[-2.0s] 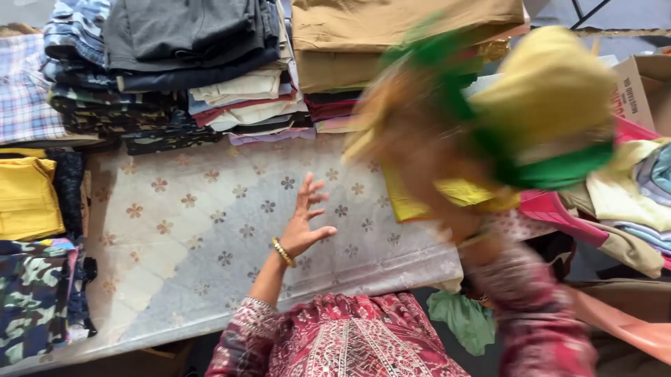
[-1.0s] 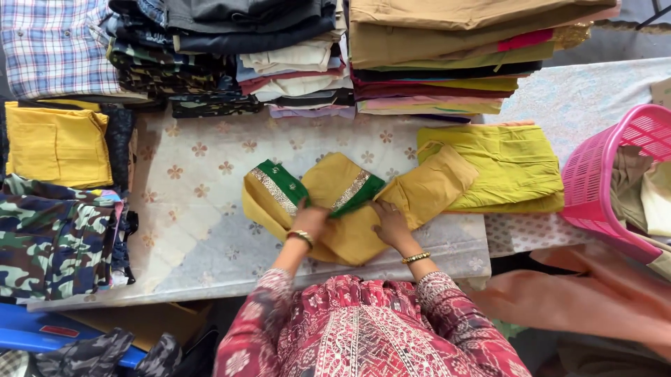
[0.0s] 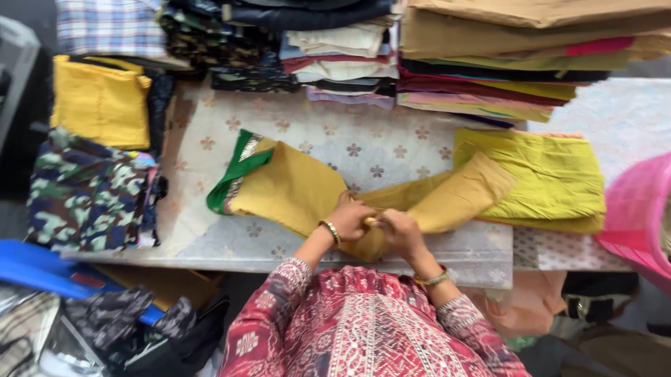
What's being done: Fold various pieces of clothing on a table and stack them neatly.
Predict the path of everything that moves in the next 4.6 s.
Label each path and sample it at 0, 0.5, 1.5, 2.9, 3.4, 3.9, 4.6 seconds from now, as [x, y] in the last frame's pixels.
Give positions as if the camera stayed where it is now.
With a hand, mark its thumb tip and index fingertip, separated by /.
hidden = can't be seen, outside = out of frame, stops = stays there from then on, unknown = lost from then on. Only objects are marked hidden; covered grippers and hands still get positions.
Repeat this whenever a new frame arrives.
mustard yellow petticoat with green border: [359, 209] [365, 212] [374, 163] [382, 171] [378, 211] [408, 196] [385, 190]
left hand: [360, 223]/[375, 210] [249, 173]/[255, 173] [318, 202]/[322, 193] [185, 209]/[180, 206] [93, 221]/[65, 208] [186, 146]/[166, 142] [223, 176]/[212, 173]
right hand: [378, 222]/[381, 219] [463, 213]/[465, 206] [304, 216]/[285, 210] unknown

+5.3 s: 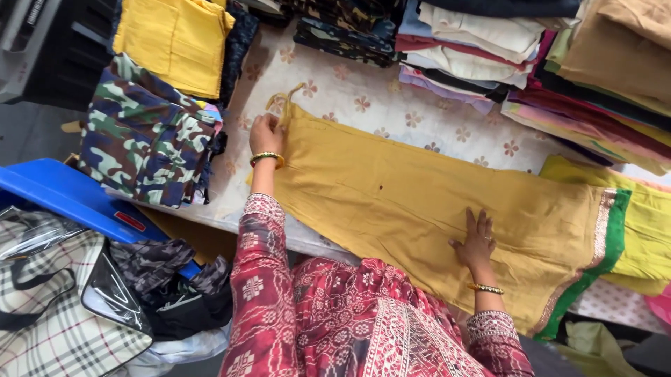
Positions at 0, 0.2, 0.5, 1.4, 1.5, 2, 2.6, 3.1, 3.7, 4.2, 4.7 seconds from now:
mustard yellow petticoat with green border: [440, 209] [435, 212] [429, 207] [424, 200] [425, 202] [425, 208] [412, 217] [480, 193] [532, 181] [450, 203] [429, 190]
left hand: [285, 127]/[277, 124] [286, 131]/[275, 118] [288, 131]/[276, 112] [286, 128]/[279, 122] [285, 127]/[279, 121] [304, 135]/[295, 126] [232, 191]/[228, 178] [198, 61]/[210, 50] [223, 81]/[236, 85] [236, 191]/[243, 185] [245, 182]/[238, 174]
right hand: [450, 243]/[470, 208] [445, 237]/[462, 203] [349, 234]/[349, 199] [399, 220]/[413, 197] [399, 220]/[413, 197] [448, 215]/[451, 197] [552, 202]/[545, 190] outside outside [630, 324]/[631, 316] [591, 287]/[609, 291]

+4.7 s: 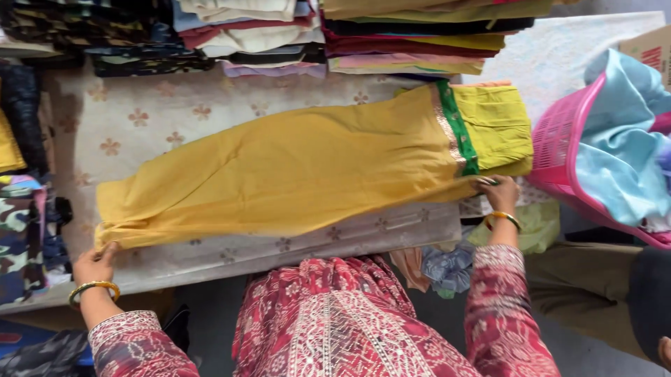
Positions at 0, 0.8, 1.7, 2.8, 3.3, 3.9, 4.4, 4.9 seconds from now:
mustard yellow petticoat with green border: [299, 170] [301, 161] [323, 176] [323, 179] [306, 184] [276, 175] [284, 175] [287, 179]
left hand: [123, 245]/[114, 242] [123, 215]/[124, 218] [130, 231]/[115, 229] [148, 193]/[121, 183] [117, 199]/[104, 190] [313, 213]/[315, 193] [343, 221]/[344, 199] [312, 211]/[305, 202]
right hand: [472, 184]/[487, 180] [467, 161]/[474, 162] [462, 190]/[479, 187] [400, 205]/[422, 183] [402, 201]/[424, 184] [449, 189]/[454, 174] [465, 193]/[469, 186] [451, 161]/[461, 158]

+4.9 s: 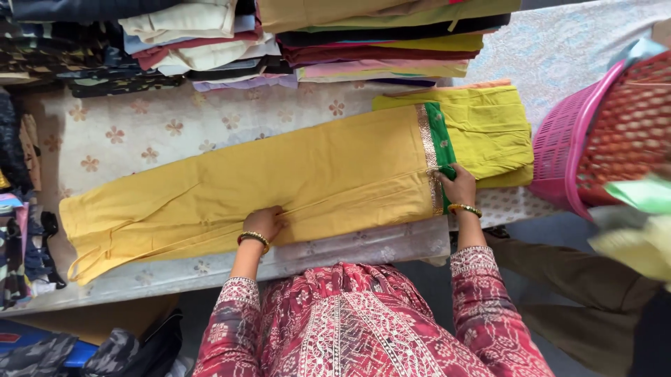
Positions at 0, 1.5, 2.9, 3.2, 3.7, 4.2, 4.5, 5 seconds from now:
mustard yellow petticoat with green border: [267, 188] [224, 199] [227, 190] [245, 188] [254, 192] stops
left hand: [287, 222]/[282, 212] [175, 255]/[159, 232] [110, 255]/[61, 257] [132, 248]/[78, 261] [191, 216]/[158, 211] [222, 225]/[192, 212] [187, 235]/[149, 228] [124, 266]/[86, 278]
right hand: [433, 172]/[446, 169] [265, 238]/[264, 209] [334, 218]/[339, 199] [469, 224]/[484, 220] [479, 238]/[492, 237] [491, 99]/[523, 52] [504, 153]/[527, 141] [453, 154]/[464, 139]

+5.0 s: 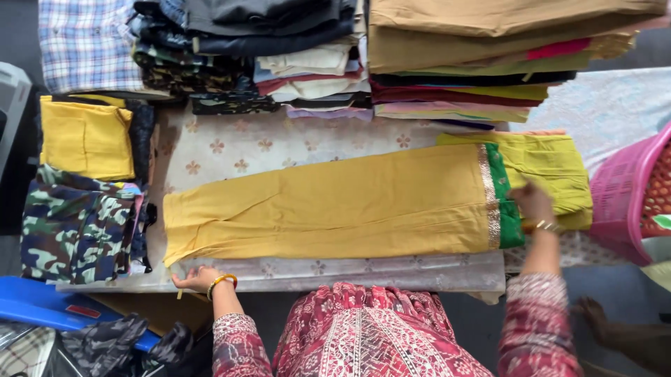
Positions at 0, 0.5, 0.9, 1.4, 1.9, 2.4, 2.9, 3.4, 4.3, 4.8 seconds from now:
mustard yellow petticoat with green border: [344, 206] [338, 203] [337, 205] [332, 204] [333, 203] [336, 204] [331, 202] [330, 196] [310, 191] [313, 189]
left hand: [199, 267]/[168, 273] [192, 247]/[185, 251] [194, 239]/[186, 241] [192, 238]/[185, 242] [192, 238]/[184, 241] [190, 235]/[183, 238] [186, 235]/[176, 238] [186, 239]/[178, 241] [199, 253]/[198, 246] [194, 243]/[179, 239]
right hand: [508, 191]/[519, 179] [493, 228]/[534, 237] [498, 233]/[509, 236] [494, 236]/[526, 237] [488, 234]/[516, 234] [492, 233]/[513, 233] [502, 234]/[519, 231] [453, 225]/[463, 218] [490, 207]/[494, 197] [468, 191]/[490, 170]

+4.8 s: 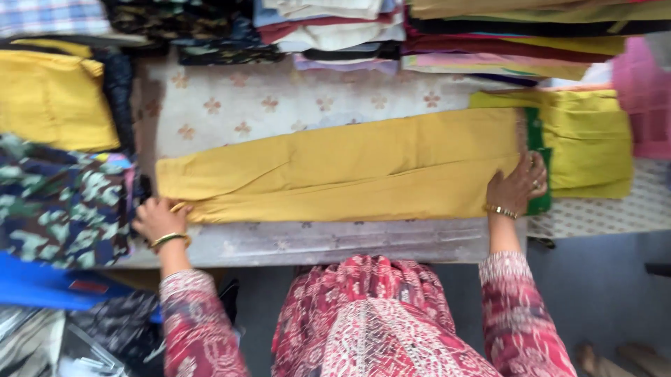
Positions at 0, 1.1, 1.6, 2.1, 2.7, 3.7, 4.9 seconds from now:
mustard yellow petticoat with green border: [351, 171] [368, 181] [381, 186] [379, 184] [380, 182] [390, 187] [429, 167]
left hand: [192, 211]/[175, 205] [212, 216]/[184, 201] [232, 228]/[225, 197] [240, 222]/[234, 193] [243, 219]/[246, 198] [294, 243]/[294, 232] [357, 209]/[355, 209]
right hand: [497, 171]/[526, 151] [338, 236]/[332, 215] [338, 234]/[332, 214] [337, 230]/[329, 212] [328, 232]/[316, 215] [296, 204]/[297, 206] [365, 195]/[364, 190]

